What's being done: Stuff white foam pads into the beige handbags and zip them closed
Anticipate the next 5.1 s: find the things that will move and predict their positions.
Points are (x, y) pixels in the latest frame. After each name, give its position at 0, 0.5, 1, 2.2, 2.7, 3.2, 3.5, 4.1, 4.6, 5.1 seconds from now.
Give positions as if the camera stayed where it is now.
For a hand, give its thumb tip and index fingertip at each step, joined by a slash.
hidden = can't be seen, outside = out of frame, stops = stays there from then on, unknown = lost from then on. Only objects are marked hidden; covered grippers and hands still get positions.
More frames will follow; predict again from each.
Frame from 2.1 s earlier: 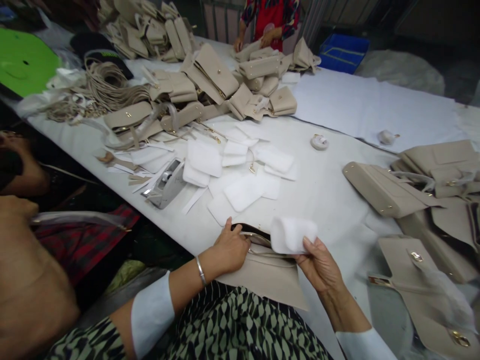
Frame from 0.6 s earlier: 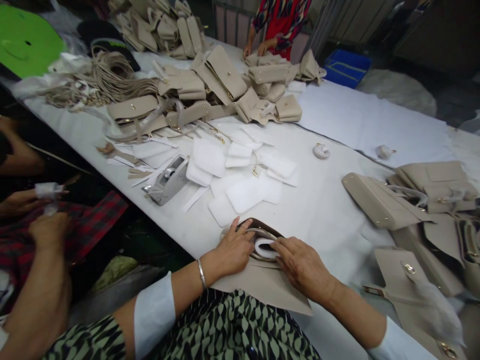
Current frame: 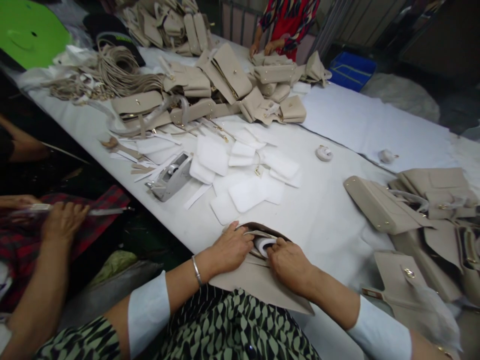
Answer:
beige handbag with gold clasp: (261, 272) (261, 271) (262, 271) (260, 273) (264, 274) (265, 267) (267, 266) (269, 264) (268, 261) (267, 266)
folded white foam pad: (264, 244) (264, 241) (265, 238) (255, 244) (253, 246) (254, 243) (255, 241) hidden hidden hidden
left hand: (250, 247)/(252, 248) (251, 248)/(249, 249) (251, 251)/(251, 252) (248, 239)/(249, 240) (247, 240)/(249, 243) (250, 239)/(251, 241) (252, 234)/(250, 236) (254, 232)/(251, 235) (252, 237)/(250, 239) (253, 238)/(252, 237)
right hand: (269, 257)/(273, 258) (270, 253)/(268, 253) (257, 251)/(264, 247) (260, 257)/(256, 254) (262, 262)/(255, 260) unknown

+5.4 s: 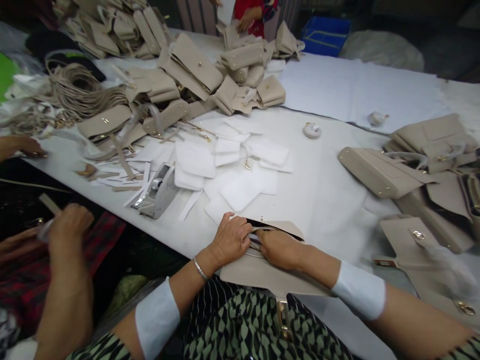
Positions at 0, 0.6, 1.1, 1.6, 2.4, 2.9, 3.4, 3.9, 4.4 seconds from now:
beige handbag with gold clasp: (270, 262) (268, 258) (267, 258) (262, 256) (267, 259) (268, 258) (271, 258) (264, 258) (268, 260)
left hand: (247, 235)/(248, 236) (250, 237)/(254, 235) (238, 235)/(236, 229) (235, 239)/(232, 228) (238, 237)/(240, 231) (243, 234)/(243, 228) (245, 235)/(246, 234) (244, 236)/(242, 236) (251, 242)/(252, 235)
right hand: (263, 243)/(260, 241) (266, 242)/(262, 241) (255, 236)/(253, 237) (240, 234)/(230, 233) (244, 235)/(247, 237) (243, 231)/(240, 226) (259, 232)/(256, 232) (265, 243)/(259, 233) (267, 234)/(268, 240)

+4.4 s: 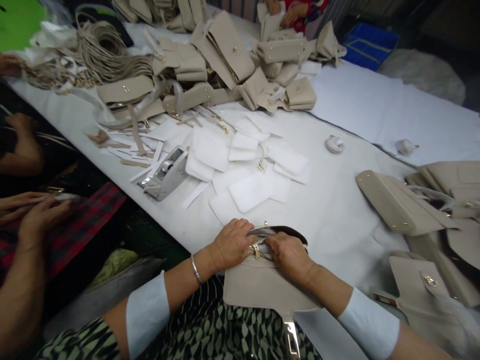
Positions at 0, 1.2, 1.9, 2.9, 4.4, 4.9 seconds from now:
beige handbag with gold clasp: (269, 272) (270, 273) (269, 273) (272, 274) (282, 270) (278, 268)
left hand: (254, 249)/(256, 241) (257, 249)/(259, 249) (257, 254)/(255, 247) (253, 252)/(253, 254) (299, 255)/(292, 251) (299, 248)/(294, 248)
right hand: (272, 244)/(271, 250) (266, 254)/(264, 254) (259, 257)/(261, 252) (275, 261)/(279, 265) (311, 261)/(310, 248) (315, 262)/(313, 251)

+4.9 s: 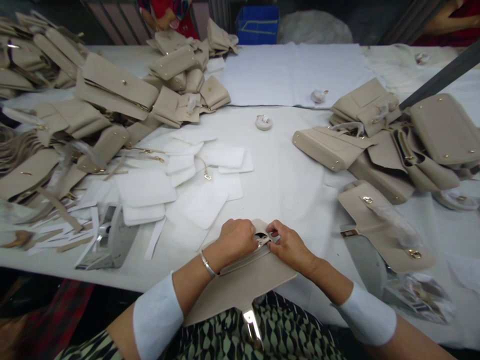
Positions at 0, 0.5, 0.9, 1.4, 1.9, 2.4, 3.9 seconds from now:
left hand: (253, 239)/(250, 241) (255, 235)/(249, 236) (245, 256)/(241, 248) (236, 252)/(232, 251) (231, 253)/(232, 254) (232, 256)/(234, 257) (246, 242)/(246, 242)
right hand: (273, 243)/(268, 234) (271, 240)/(269, 232) (263, 238)/(261, 241) (243, 251)/(246, 253) (247, 252)/(254, 255) (259, 249)/(264, 251) (256, 246)/(255, 249)

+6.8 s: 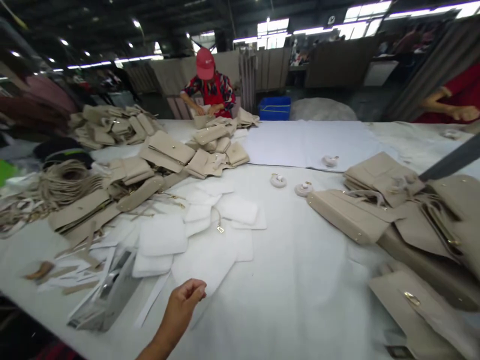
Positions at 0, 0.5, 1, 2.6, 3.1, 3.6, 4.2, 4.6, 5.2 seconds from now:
beige handbag with gold clasp: (237, 154) (237, 154) (237, 154) (230, 150) (233, 249) outside outside outside outside
white foam pad: hidden hidden hidden hidden hidden (197, 280) (185, 288) stops
left hand: (207, 284)/(207, 289) (199, 316)/(203, 294) (201, 283)/(194, 259) unknown

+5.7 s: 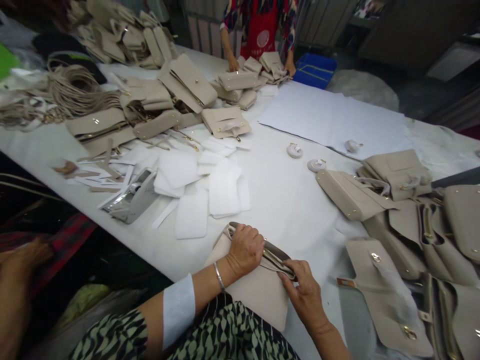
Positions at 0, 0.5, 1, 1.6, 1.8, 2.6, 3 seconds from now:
beige handbag with gold clasp: (251, 278) (227, 266) (226, 265) (223, 284) stops
white foam pad: (192, 212) (192, 212) (188, 205) (210, 225) (222, 245) (231, 271) (235, 279)
left hand: (264, 242)/(260, 246) (215, 217)/(216, 215) (193, 224)/(190, 210) (195, 229)/(201, 219) (218, 234)/(220, 228) (225, 262)/(223, 254) (232, 299)/(238, 265)
right hand: (285, 273)/(284, 263) (255, 284)/(247, 268) (245, 289)/(238, 267) (233, 226)/(241, 198) (237, 235)/(229, 222) (251, 291)/(234, 262) (263, 295)/(244, 272)

